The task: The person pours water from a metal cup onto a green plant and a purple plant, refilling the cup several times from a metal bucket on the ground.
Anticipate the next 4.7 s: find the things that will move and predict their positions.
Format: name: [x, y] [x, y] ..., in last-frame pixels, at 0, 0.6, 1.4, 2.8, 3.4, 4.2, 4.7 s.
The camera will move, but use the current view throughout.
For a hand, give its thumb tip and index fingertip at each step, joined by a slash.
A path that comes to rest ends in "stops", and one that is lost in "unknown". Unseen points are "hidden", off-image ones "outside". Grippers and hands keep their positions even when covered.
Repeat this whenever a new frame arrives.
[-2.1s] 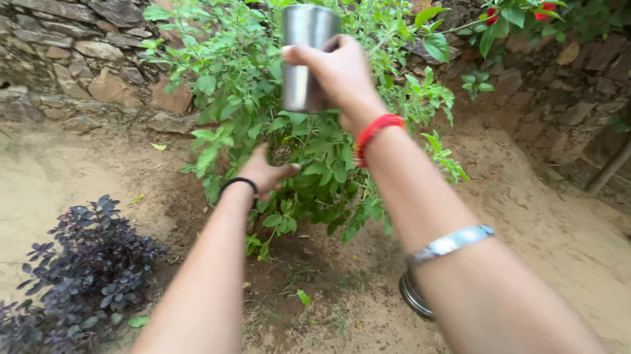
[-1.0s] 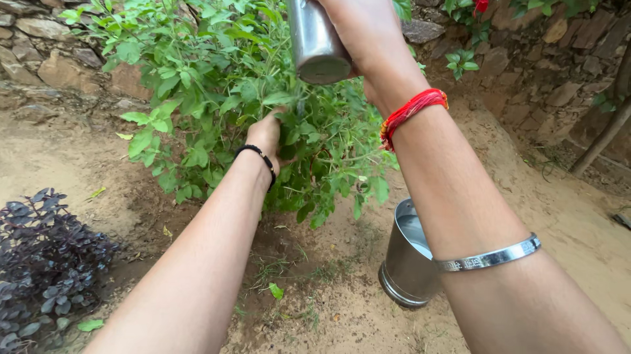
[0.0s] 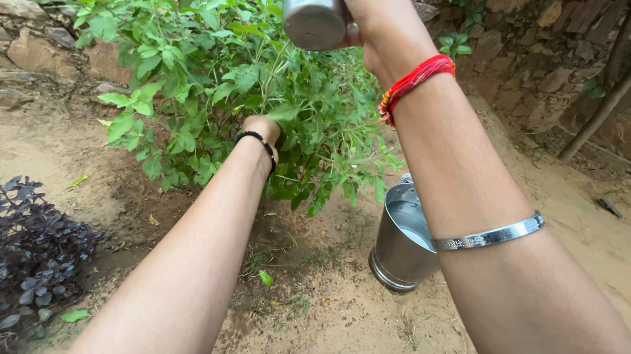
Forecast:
small steel cup: [317, 18] [312, 13] [307, 12] [304, 4] stops

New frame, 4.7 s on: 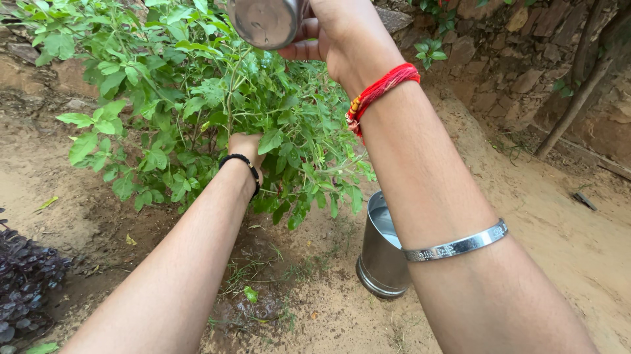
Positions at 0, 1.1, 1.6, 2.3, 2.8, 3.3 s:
small steel cup: [267, 18] [260, 15] [260, 16] [314, 12] [313, 8] [309, 7]
left hand: [263, 135]/[261, 136] [265, 132]/[260, 134] [264, 129]/[259, 133] [257, 116]/[260, 124] [259, 118]/[252, 131] [261, 123]/[252, 132]
right hand: outside/[287, 7] outside/[281, 6] outside/[281, 4] [302, 20]/[335, 11] [306, 25]/[336, 11] [305, 29]/[335, 14]

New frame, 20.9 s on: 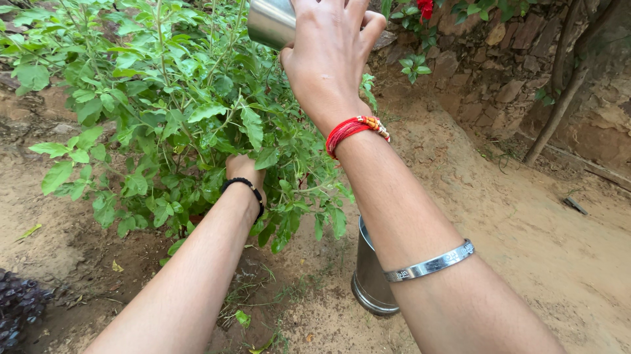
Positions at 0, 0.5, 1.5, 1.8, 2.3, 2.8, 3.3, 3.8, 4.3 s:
right hand: [295, 51]/outside [295, 50]/outside [299, 50]/outside [298, 50]/[300, 0] [294, 49]/[297, 1] [294, 50]/[298, 3] [295, 50]/outside [292, 52]/outside [298, 54]/outside

